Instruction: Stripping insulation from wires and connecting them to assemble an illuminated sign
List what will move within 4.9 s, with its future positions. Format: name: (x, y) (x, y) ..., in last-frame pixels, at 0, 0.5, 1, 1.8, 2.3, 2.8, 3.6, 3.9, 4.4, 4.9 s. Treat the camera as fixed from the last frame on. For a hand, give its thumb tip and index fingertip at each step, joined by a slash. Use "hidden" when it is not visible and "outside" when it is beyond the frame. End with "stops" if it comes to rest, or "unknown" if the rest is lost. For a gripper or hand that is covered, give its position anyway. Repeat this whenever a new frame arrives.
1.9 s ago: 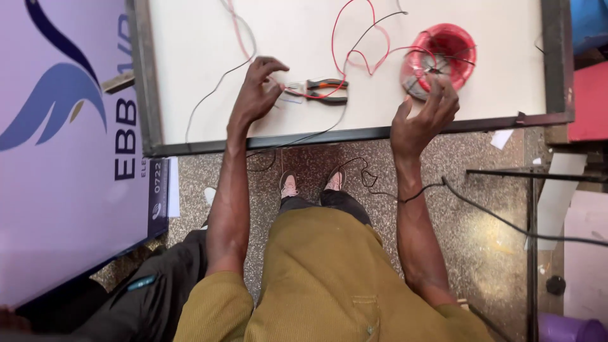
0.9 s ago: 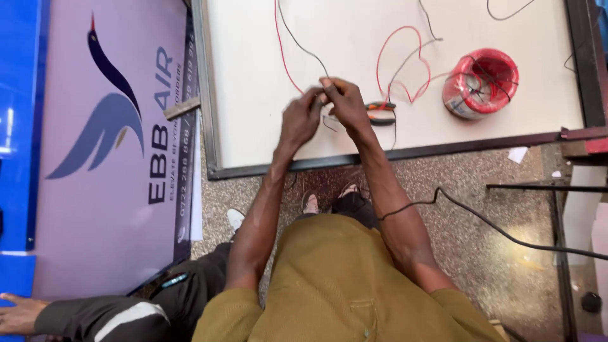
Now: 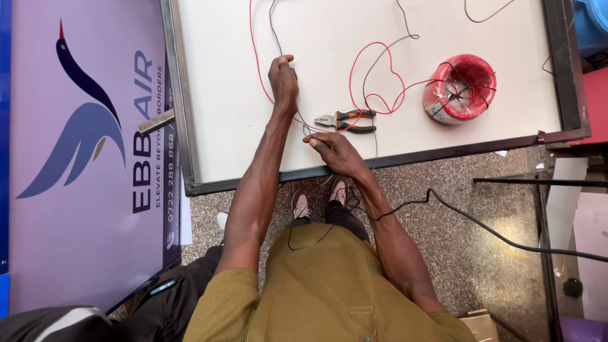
pliers with orange and black handles: (346, 121) (346, 121) (346, 121) (356, 107) (444, 50) (356, 112) (341, 119) (340, 118) (380, 87) (363, 113)
long black wire: (299, 116) (304, 120) (302, 141) (297, 128) (293, 119) (296, 120) (325, 114) (321, 119) (319, 119) (318, 115)
left hand: (281, 59)/(294, 59) (278, 65)/(292, 61) (287, 112)/(296, 104) (293, 116)/(293, 112) (292, 119)/(292, 106) (296, 122)/(293, 104) (324, 120)/(307, 95) (321, 124)/(301, 107) (318, 123)/(317, 113) (315, 120)/(316, 106)
right hand: (310, 141)/(302, 141) (324, 169)/(317, 163) (319, 165)/(312, 159) (352, 112)/(344, 96) (440, 42)/(440, 21) (347, 121)/(346, 108) (342, 133)/(332, 128) (344, 130)/(332, 119) (372, 82)/(361, 71) (352, 119)/(339, 101)

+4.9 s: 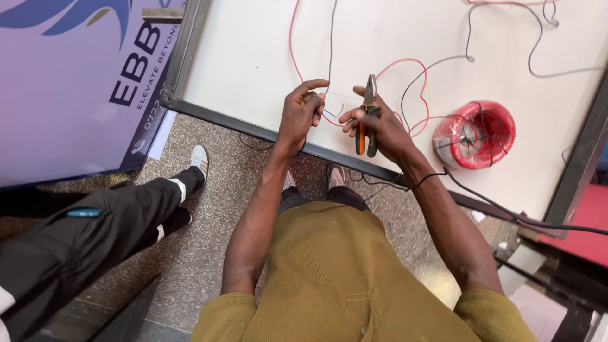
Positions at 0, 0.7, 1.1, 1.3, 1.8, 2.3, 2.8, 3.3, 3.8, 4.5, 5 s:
pliers with orange and black handles: (368, 114) (365, 126) (384, 115) (382, 124) (355, 113) (359, 98) (363, 88) (374, 102) (393, 65) (403, 93) (403, 93)
long black wire: (325, 93) (344, 107) (345, 104) (348, 109) (330, 104) (329, 96) (348, 100) (332, 100) (315, 100) (322, 105) (325, 99)
left hand: (320, 97)/(327, 83) (341, 113)/(339, 84) (348, 135)/(354, 132) (338, 120)/(343, 104) (309, 99)/(322, 93) (303, 100)/(308, 89) (360, 113)/(367, 104) (343, 97)/(334, 103) (320, 113)/(316, 107) (325, 127)/(327, 110) (323, 109)/(326, 102)
right hand: (355, 115)/(353, 91) (345, 129)/(337, 122) (354, 118)/(351, 97) (352, 123)/(342, 113) (346, 134)/(337, 126) (339, 115)/(333, 105) (343, 109)/(336, 98) (349, 126)/(326, 88) (380, 81)/(377, 42) (335, 124)/(336, 121) (336, 97)/(335, 103)

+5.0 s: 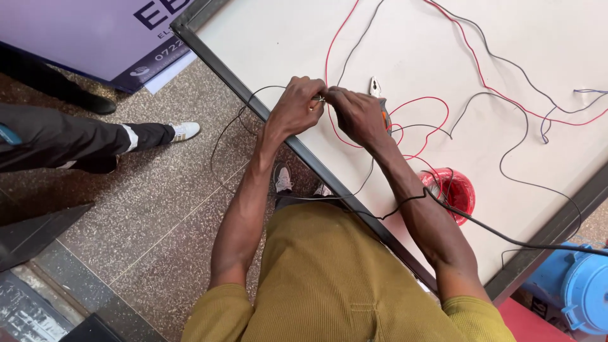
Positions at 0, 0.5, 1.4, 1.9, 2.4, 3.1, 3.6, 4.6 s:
left hand: (318, 105)/(323, 99) (327, 101)/(323, 87) (328, 103)/(329, 98) (327, 105)/(327, 101) (328, 102)/(328, 99) (326, 105)/(329, 103) (323, 102)/(327, 99) (322, 102)/(324, 101)
right hand: (332, 97)/(329, 102) (332, 93)/(332, 97) (334, 97)/(333, 97) (336, 99)/(334, 98) (332, 96)/(332, 96) (338, 93)/(334, 72) (329, 99)/(327, 98) (335, 82)/(330, 78)

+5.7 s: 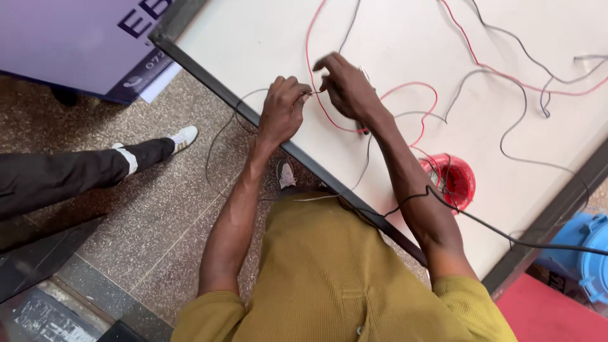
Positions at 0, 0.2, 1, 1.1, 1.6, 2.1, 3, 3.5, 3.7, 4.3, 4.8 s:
right hand: (325, 78)/(316, 71) (315, 99)/(313, 88) (320, 91)/(313, 83) (311, 106)/(310, 90) (309, 88)/(313, 87) (316, 93)/(311, 77) (319, 91)/(310, 90) (313, 94)/(307, 101) (313, 100)/(316, 91) (309, 89)/(312, 98) (315, 92)/(311, 91)

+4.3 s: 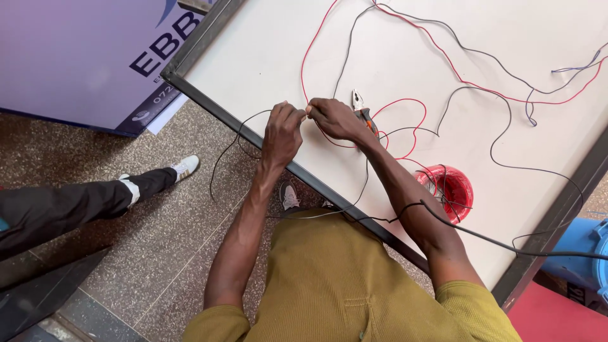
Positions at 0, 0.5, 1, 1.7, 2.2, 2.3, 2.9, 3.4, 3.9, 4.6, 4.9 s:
long black wire: (307, 114) (303, 108) (303, 107) (306, 111) (304, 110) (305, 112) (294, 95) (281, 83) (280, 79) (288, 92) (288, 92)
long red wire: (324, 136) (324, 136) (324, 136) (324, 136) (324, 136) (324, 136) (324, 136) (316, 141) (332, 157) (317, 135) (299, 135)
left hand: (304, 118)/(305, 118) (302, 111)/(303, 112) (298, 111)/(301, 113) (303, 113)/(306, 115) (300, 112)/(302, 115) (301, 112)/(303, 115) (288, 101)/(291, 102) (278, 90)/(279, 92) (275, 87)/(279, 90) (318, 127)/(315, 117) (302, 135)/(298, 115)
right hand: (307, 108)/(310, 116) (313, 111)/(309, 110) (307, 106)/(308, 104) (313, 107)/(310, 106) (307, 111)/(309, 111) (307, 113)/(310, 115) (336, 108)/(335, 96) (324, 153)/(314, 144) (341, 167)/(333, 160) (322, 162)/(318, 159) (347, 136)/(370, 106)

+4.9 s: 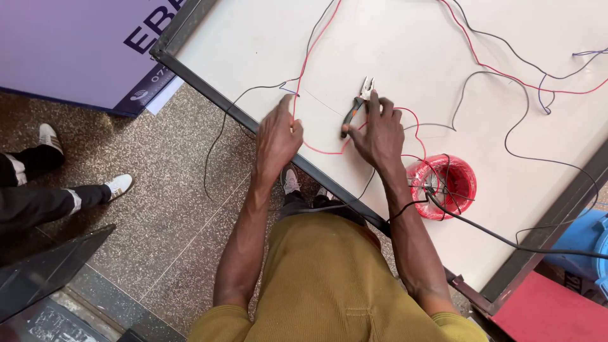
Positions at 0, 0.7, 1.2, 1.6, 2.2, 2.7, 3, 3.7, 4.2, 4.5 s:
pliers with orange and black handles: (361, 106) (370, 99) (334, 114) (331, 116) (335, 105) (332, 98) (326, 100) (331, 82) (320, 91) (328, 87)
long red wire: (295, 123) (296, 131) (287, 123) (290, 102) (286, 92) (300, 74) (292, 64) (292, 64) (312, 62) (323, 72)
left hand: (297, 125)/(294, 103) (304, 126)/(303, 113) (297, 110)/(300, 110) (300, 104)/(294, 108) (295, 114)/(291, 128) (315, 107)/(311, 83) (300, 103)/(312, 84) (324, 111)/(327, 114) (287, 70)/(299, 64) (291, 64)/(304, 63)
right hand: (345, 126)/(370, 94) (362, 115)/(364, 85) (324, 117)/(319, 104) (319, 118)/(316, 107) (324, 115)/(321, 98) (333, 109)/(329, 103) (323, 108)/(321, 103) (326, 106)/(323, 91) (316, 113)/(310, 98) (321, 97)/(318, 88)

